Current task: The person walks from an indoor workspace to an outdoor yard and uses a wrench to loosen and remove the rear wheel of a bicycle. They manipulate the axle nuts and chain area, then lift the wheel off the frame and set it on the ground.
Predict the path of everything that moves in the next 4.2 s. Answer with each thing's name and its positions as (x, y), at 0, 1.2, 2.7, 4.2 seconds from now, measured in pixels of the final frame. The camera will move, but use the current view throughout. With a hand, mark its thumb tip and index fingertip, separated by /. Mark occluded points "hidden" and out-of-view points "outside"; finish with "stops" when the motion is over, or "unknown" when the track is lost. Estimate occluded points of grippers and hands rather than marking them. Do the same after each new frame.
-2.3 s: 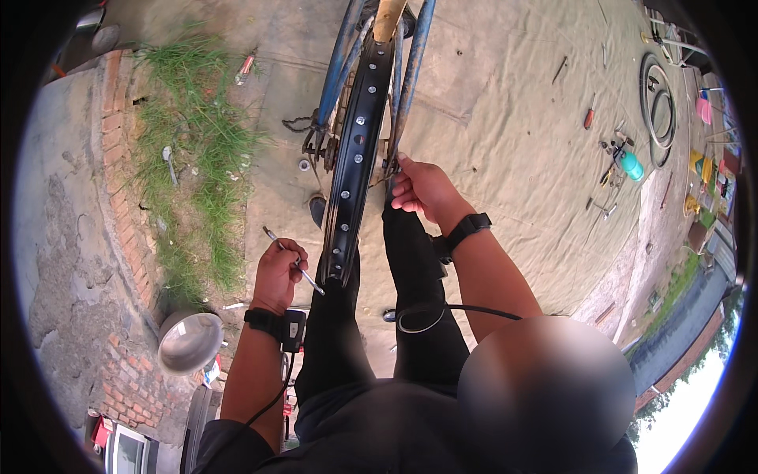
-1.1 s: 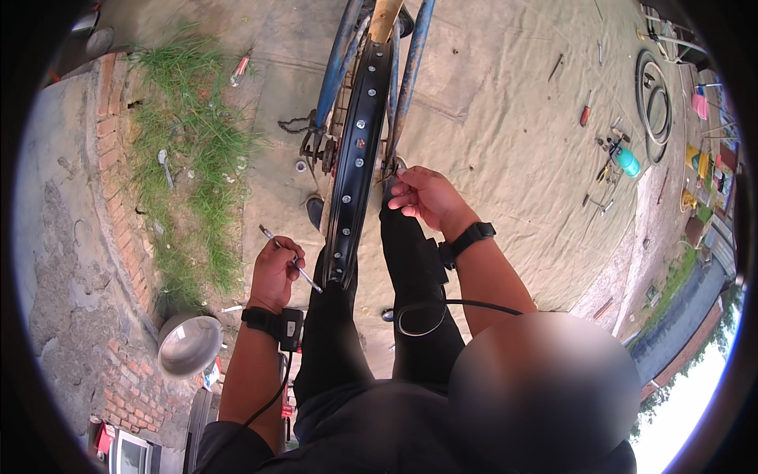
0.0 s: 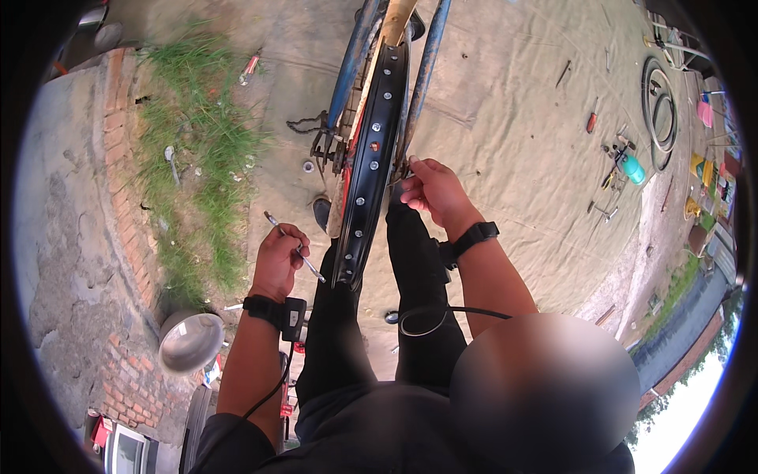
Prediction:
metal open-end wrench: (295, 246) (300, 249) (301, 244) (328, 272)
left hand: (296, 240)/(296, 235) (300, 250)/(303, 243) (343, 274)/(328, 242) (367, 260)/(359, 244)

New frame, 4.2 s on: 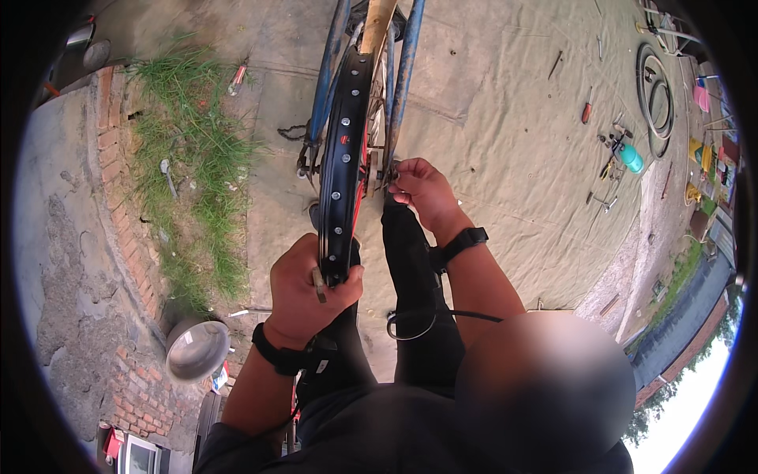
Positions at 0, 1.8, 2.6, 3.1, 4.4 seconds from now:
right hand: (396, 175)/(396, 170) (397, 176)/(399, 172) (397, 176)/(398, 176) (396, 175)/(398, 178) (389, 155)/(390, 172)

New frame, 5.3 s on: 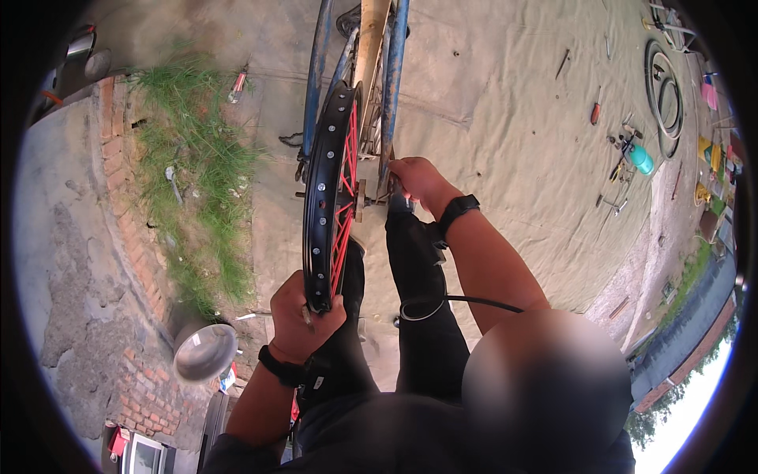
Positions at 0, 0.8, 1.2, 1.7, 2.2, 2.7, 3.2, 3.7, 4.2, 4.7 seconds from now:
black bicycle wheel with red spokes: (330, 197) (321, 291) (330, 355) (409, 371) (566, 313) (620, 299) (616, 293) (594, 303) (569, 339) (551, 351)
metal open-end wrench: (307, 316) (306, 387) (324, 427) (383, 425) (531, 366) (596, 344) (557, 324) (506, 328) (488, 338) (522, 350)
left hand: (336, 298)/(325, 292) (336, 373)/(314, 378) (358, 415)/(344, 411) (415, 413)/(403, 415) (541, 364)/(533, 366) (599, 344)/(596, 339) (563, 334)/(556, 332) (511, 331)/(512, 324) (505, 322)/(501, 316) (535, 337)/(535, 329)
right hand: (391, 164)/(393, 182) (425, 221)/(417, 223) (432, 296)/(422, 293) (447, 387)/(434, 382) (548, 364)/(536, 356) (612, 329)/(603, 332) (618, 315)/(611, 325) (600, 323)/(595, 330) (575, 362)/(570, 366) (559, 371)/(556, 373)

